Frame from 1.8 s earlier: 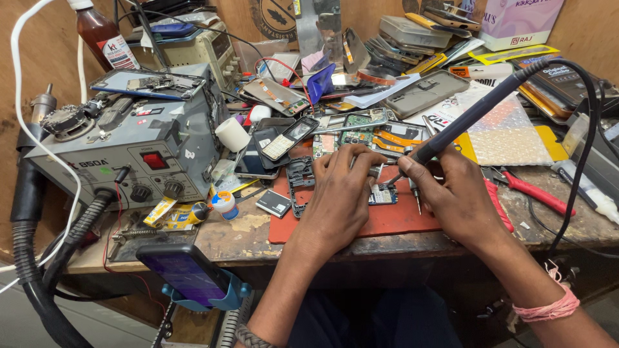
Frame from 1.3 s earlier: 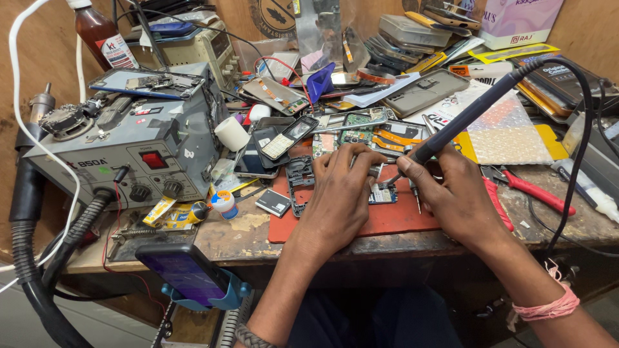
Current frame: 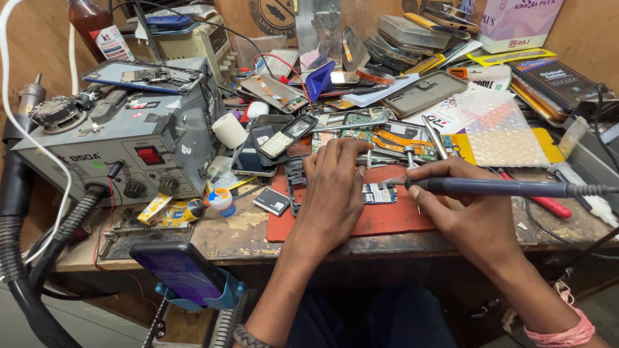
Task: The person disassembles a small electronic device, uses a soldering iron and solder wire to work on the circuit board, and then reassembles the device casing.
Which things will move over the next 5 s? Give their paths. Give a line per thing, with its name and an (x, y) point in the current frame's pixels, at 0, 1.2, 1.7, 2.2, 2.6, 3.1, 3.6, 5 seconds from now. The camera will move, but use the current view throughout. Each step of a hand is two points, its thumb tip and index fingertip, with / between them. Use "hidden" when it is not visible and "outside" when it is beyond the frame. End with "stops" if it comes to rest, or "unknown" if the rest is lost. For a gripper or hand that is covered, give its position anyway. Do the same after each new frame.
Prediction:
blue-grey soldering iron: (493, 188) (488, 211) (487, 215) (499, 209) (530, 164) outside outside outside
right hand: (415, 192)/(416, 176) (410, 200)/(405, 189) (411, 204)/(405, 193) (416, 193)/(415, 181) (459, 152)/(461, 144) (586, 147)/(599, 129) outside outside

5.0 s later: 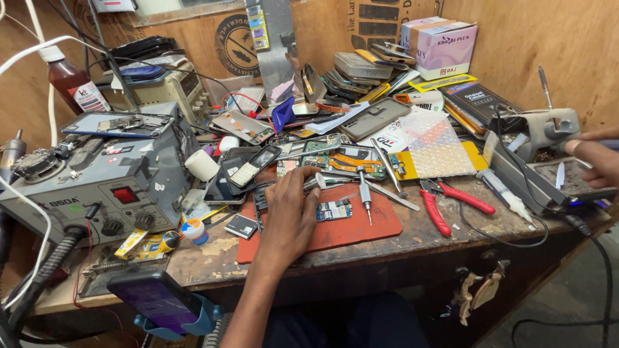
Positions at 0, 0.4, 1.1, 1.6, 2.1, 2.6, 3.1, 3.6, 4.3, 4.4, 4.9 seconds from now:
blue-grey soldering iron: (602, 145) (602, 150) (591, 155) (525, 151) (470, 179) (430, 190) (431, 189) (450, 194) (449, 195) (449, 195) (443, 195)
small solder wire spool: (313, 183) (313, 182) (313, 181) (311, 181) (310, 182) (310, 184) (315, 188) (322, 198) (327, 204) stops
left hand: (317, 189)/(316, 171) (318, 187)/(316, 170) (317, 189)/(315, 171) (315, 189)/(313, 170) (315, 188)/(313, 170) (317, 186)/(315, 166) (325, 193)/(321, 172) (332, 205)/(333, 182) (337, 211)/(335, 188) stops
right hand: (572, 153)/(579, 159) (582, 160)/(583, 160) (562, 159)/(566, 153) (504, 155)/(479, 151) (421, 173)/(400, 177) (375, 189)/(369, 182) (378, 183)/(372, 178) (380, 195)/(383, 191) (378, 201)/(381, 202) stops

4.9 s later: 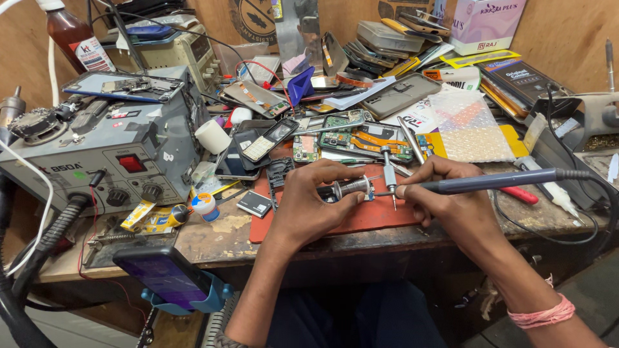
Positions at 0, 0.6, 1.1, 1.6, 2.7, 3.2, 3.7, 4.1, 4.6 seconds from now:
right hand: (404, 189)/(406, 189) (402, 188)/(405, 189) (401, 188)/(404, 190) (401, 187)/(404, 189) (403, 188)/(405, 190) (403, 182)/(408, 191) (403, 179)/(406, 190) stops

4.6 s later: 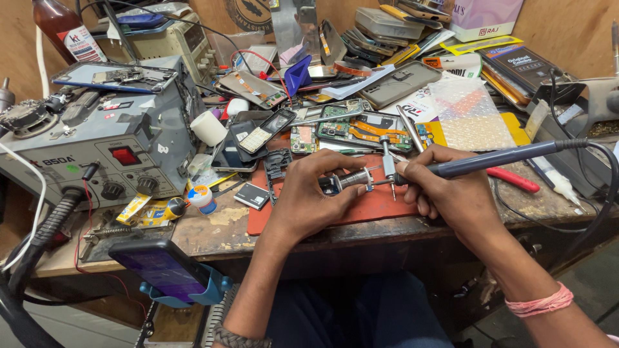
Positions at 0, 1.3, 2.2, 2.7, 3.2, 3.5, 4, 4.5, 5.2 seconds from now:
blue-grey soldering iron: (482, 161) (480, 162) (480, 162) (484, 166) (482, 165) (482, 166) (482, 166) (487, 167) (601, 137)
small solder wire spool: (353, 179) (353, 180) (353, 179) (354, 179) (355, 180) (355, 180) (355, 181) (355, 178) (338, 161)
left hand: (360, 188)/(362, 162) (361, 189)/(361, 165) (362, 188)/(361, 165) (364, 189)/(361, 165) (363, 189)/(362, 167) (363, 190)/(362, 167) (363, 190)/(363, 166) (365, 188)/(362, 164) (349, 162)/(341, 142)

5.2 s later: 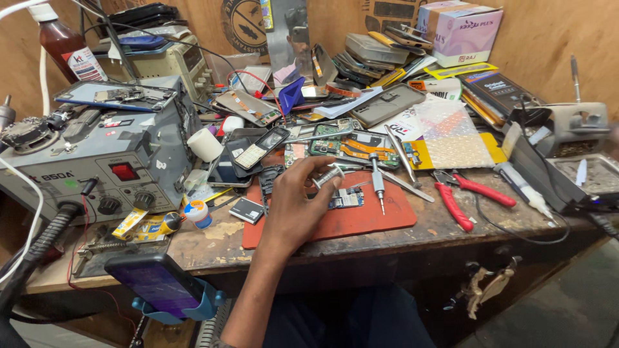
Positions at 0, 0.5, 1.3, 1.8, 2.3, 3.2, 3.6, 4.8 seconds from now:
blue-grey soldering iron: (568, 156) (617, 143) (605, 149) hidden hidden hidden (588, 161) hidden
small solder wire spool: (328, 177) (325, 180) (325, 182) (325, 181) (326, 181) (326, 183) (327, 183) (314, 171)
left hand: (338, 178)/(331, 159) (337, 182)/(331, 163) (335, 184)/(329, 165) (337, 183)/(330, 164) (337, 183)/(330, 164) (339, 185)/(330, 167) (339, 185)/(331, 168) (320, 168)/(309, 146)

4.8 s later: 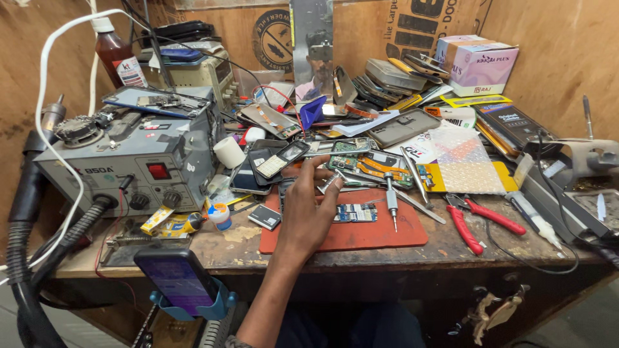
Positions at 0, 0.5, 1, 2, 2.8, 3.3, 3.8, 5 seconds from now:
small solder wire spool: (332, 183) (331, 182) (332, 189) (332, 199) (333, 192) (328, 193) (322, 194) (323, 194)
silver craft knife: (414, 175) (414, 175) (414, 175) (408, 163) (432, 127) (435, 164) (426, 170) (403, 180)
left hand: (338, 180)/(329, 159) (338, 180)/(329, 159) (343, 191)/(337, 173) (344, 195)/(344, 191) (345, 191)/(344, 188) (341, 192)/(341, 186) (335, 217)/(329, 202) (334, 227)/(327, 209)

